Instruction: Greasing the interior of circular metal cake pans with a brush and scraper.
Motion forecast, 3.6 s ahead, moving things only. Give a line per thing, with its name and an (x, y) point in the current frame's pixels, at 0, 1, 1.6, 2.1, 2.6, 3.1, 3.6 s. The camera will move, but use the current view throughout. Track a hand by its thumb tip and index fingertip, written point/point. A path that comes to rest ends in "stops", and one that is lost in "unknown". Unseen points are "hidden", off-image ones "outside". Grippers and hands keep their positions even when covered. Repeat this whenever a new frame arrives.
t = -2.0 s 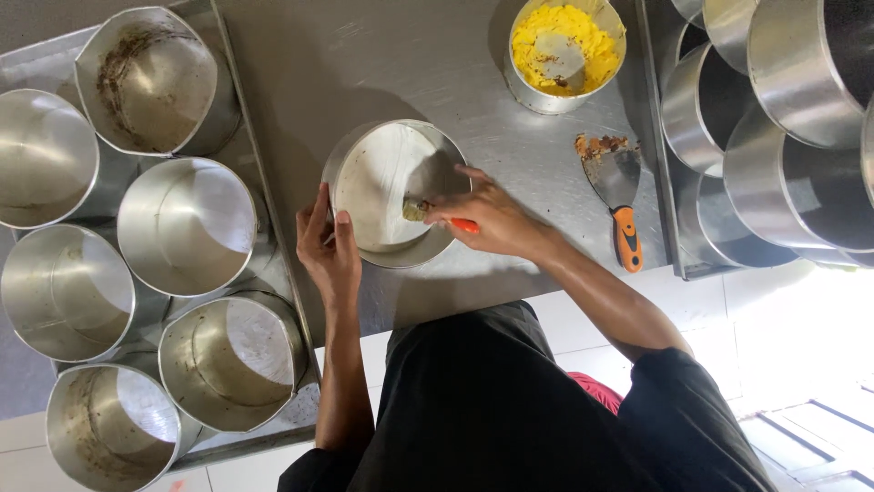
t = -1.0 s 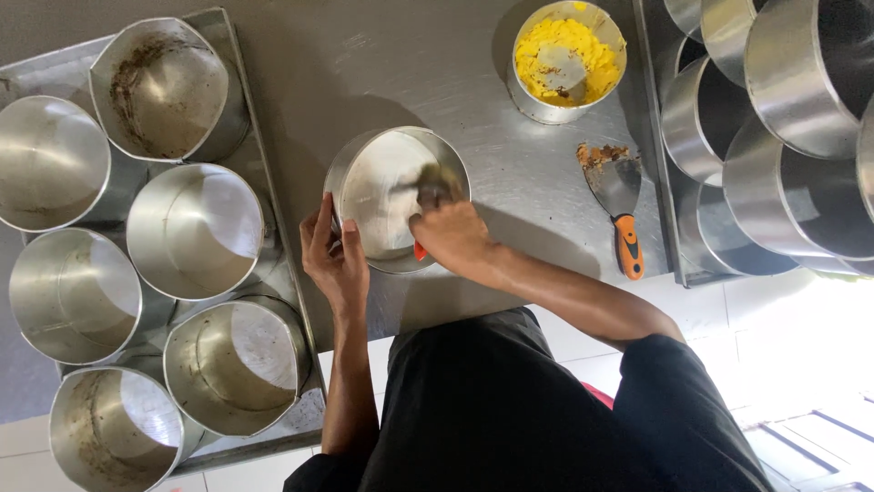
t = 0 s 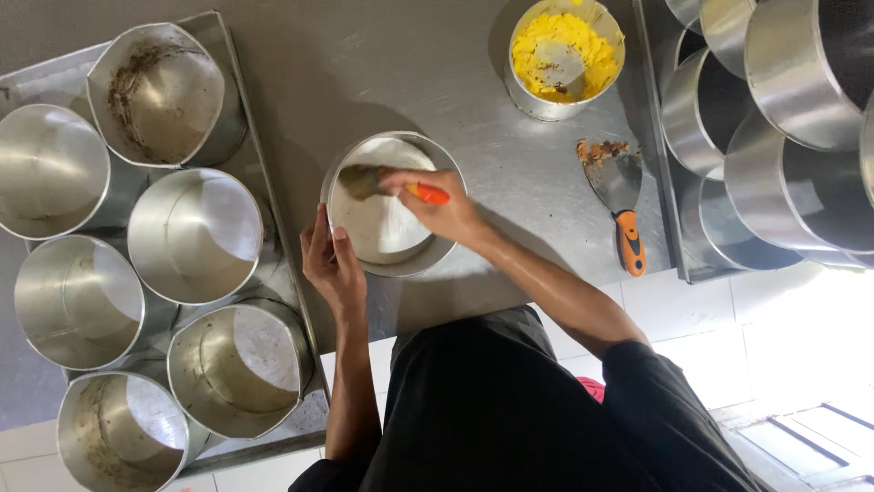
shiny round metal cake pan: (395, 202) (382, 201) (305, 173) (39, 94) (16, 89) (41, 88) (53, 87)
pastry brush with red-orange handle: (393, 184) (457, 220) (579, 75) (576, 78) (592, 68) stops
left hand: (339, 227)/(321, 207) (324, 229)/(305, 210) (278, 223)/(265, 203) (35, 170)/(34, 176) (15, 145)/(35, 145) (42, 147)/(58, 144) (50, 147)/(64, 145)
right hand: (394, 195)/(384, 186) (450, 230)/(437, 219) (578, 86)/(577, 69) (580, 141)/(566, 78) (586, 164)/(595, 96) (567, 176)/(574, 117) (567, 183)/(573, 124)

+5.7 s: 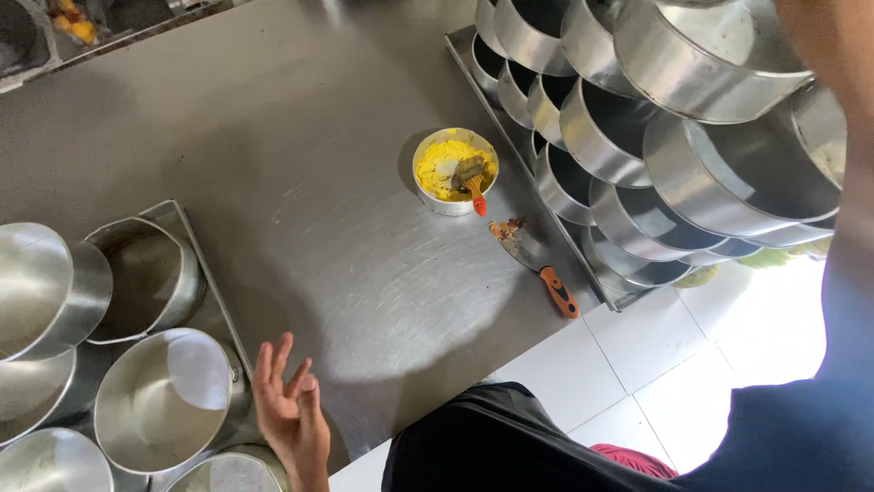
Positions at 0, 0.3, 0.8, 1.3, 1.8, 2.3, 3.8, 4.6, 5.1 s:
dented round metal cake pan with crumbs: hidden (508, 101) (396, 282) (393, 306) (387, 310) (406, 307) stops
metal scraper with orange and black handle: (537, 269) (537, 269) (537, 269) (548, 271) (558, 277) (535, 276) (411, 329) (397, 289) (390, 284)
left hand: (307, 379)/(265, 347) (332, 361)/(303, 328) (350, 331)/(337, 310) (360, 345)/(337, 328) (353, 347)/(329, 328) (384, 346)/(356, 326) (389, 356)/(360, 331) (397, 358)/(360, 333) (396, 358)/(363, 335)

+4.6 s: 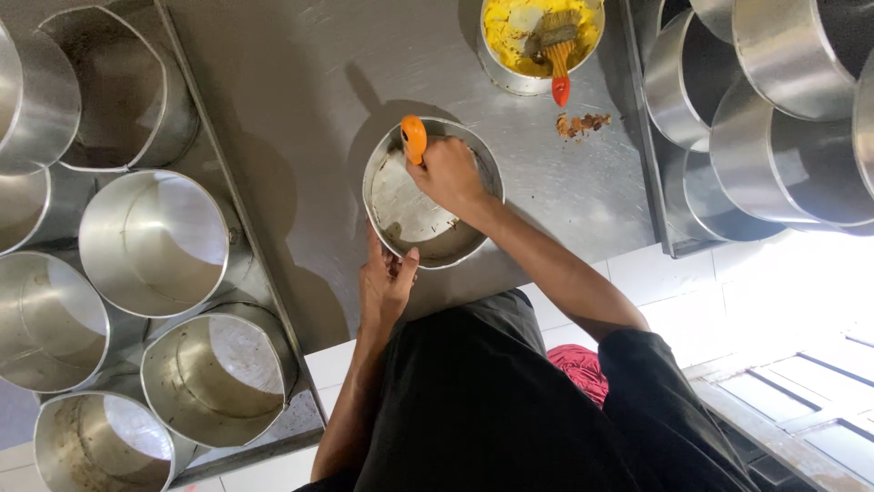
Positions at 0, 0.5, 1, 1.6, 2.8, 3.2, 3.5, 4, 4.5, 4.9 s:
metal scraper with orange and black handle: (421, 167) (412, 160) (418, 158) (409, 195) (401, 184) (401, 183) (402, 187) (400, 203) (400, 206) (402, 196)
left hand: (414, 252)/(374, 214) (413, 251)/(376, 216) (412, 251)/(375, 219) (395, 250)/(378, 211) (386, 242)/(374, 201) stops
right hand: (409, 163)/(425, 167) (406, 158)/(410, 167) (413, 162)/(420, 166) (397, 203)/(394, 198) (401, 182)/(387, 179) (397, 183)/(378, 177) (393, 191)/(375, 179) (397, 206)/(375, 203) (398, 215)/(377, 211) (398, 202)/(379, 193)

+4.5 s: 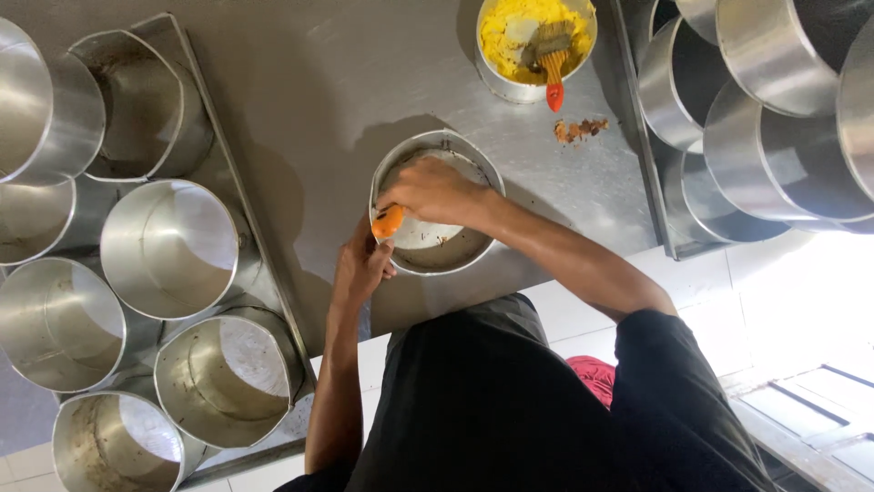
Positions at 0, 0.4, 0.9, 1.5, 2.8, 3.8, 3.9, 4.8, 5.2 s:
dented round metal cake pan with crumbs: (437, 202) (440, 206) (437, 197) (439, 203) (434, 207) (436, 210) (434, 209) (427, 207) (429, 224)
metal scraper with orange and black handle: (400, 205) (402, 196) (401, 203) (402, 211) (389, 202) (377, 211) (378, 209) (384, 222) (394, 211)
left hand: (388, 240)/(381, 206) (390, 240)/(377, 205) (405, 253)/(385, 225) (416, 258)/(377, 229) (402, 255)/(368, 216) (399, 259)/(377, 218) (400, 258)/(376, 216) (387, 259)/(366, 220) (395, 257)/(351, 220)
right hand: (400, 217)/(380, 213) (401, 205)/(383, 196) (406, 203)/(386, 193) (398, 217)/(406, 219) (387, 211)/(397, 217) (379, 217)/(385, 216) (381, 205)/(385, 206) (385, 220)/(374, 222) (392, 222)/(398, 218)

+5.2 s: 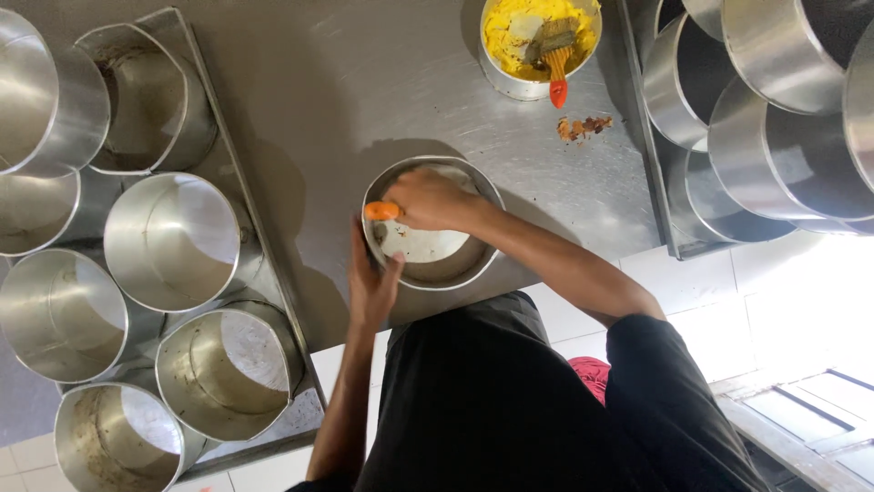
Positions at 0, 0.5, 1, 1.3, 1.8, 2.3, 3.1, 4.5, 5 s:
dented round metal cake pan with crumbs: (433, 221) (430, 209) (428, 209) (430, 213) (429, 212) (431, 212) (432, 210) (431, 200) (429, 220)
metal scraper with orange and black handle: (397, 208) (394, 222) (395, 218) (393, 218) (397, 181) (381, 202) (381, 215) (406, 178) (398, 197)
left hand: (399, 254)/(355, 216) (392, 258)/(364, 217) (390, 257)/(364, 213) (388, 260)/(366, 218) (388, 253)/(363, 211) (388, 255)/(363, 212) (389, 252)/(372, 220) (398, 250)/(373, 217) (379, 242)/(355, 197)
right hand: (396, 219)/(402, 215) (404, 217)/(380, 216) (388, 221)/(383, 218) (390, 229)/(394, 223) (389, 179)/(402, 183) (378, 210)/(395, 209) (380, 217)/(383, 216) (398, 182)/(405, 175) (388, 211)/(393, 200)

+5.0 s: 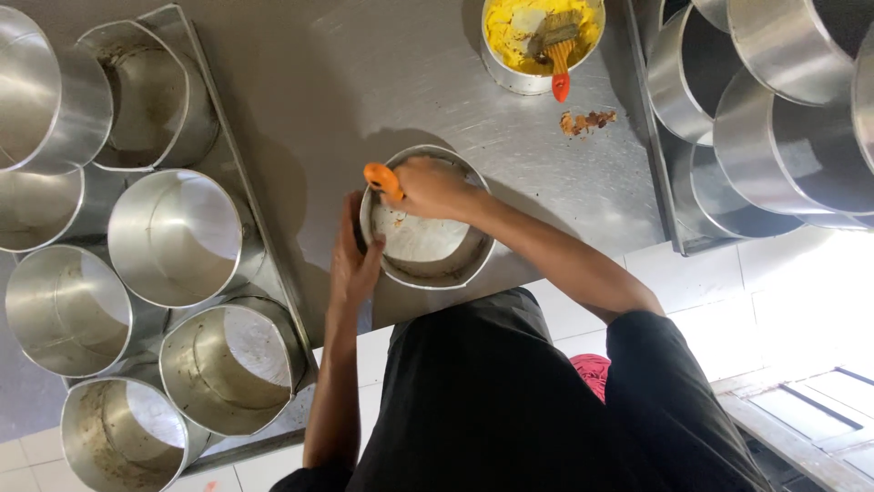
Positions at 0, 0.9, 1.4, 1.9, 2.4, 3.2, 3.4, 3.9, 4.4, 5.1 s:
dented round metal cake pan with crumbs: (427, 216) (430, 209) (431, 209) (422, 214) (421, 220) (415, 215) stops
metal scraper with orange and black handle: (396, 193) (386, 213) (387, 217) (404, 183) (392, 226) (394, 186) (385, 212) (387, 229) (390, 219) (408, 166)
left hand: (377, 238)/(352, 193) (388, 253)/(370, 214) (391, 252)/(364, 211) (401, 270)/(366, 231) (376, 264)/(354, 218) (391, 275)/(364, 235) (389, 271)/(357, 227) (386, 266)/(357, 225) stops
right hand: (386, 206)/(391, 195) (375, 214)/(378, 213) (375, 224)/(379, 216) (418, 192)/(405, 177) (387, 229)/(380, 225) (385, 189)/(400, 191) (378, 210)/(397, 210) (381, 240)/(389, 229) (377, 220)/(384, 209) (402, 178)/(419, 177)

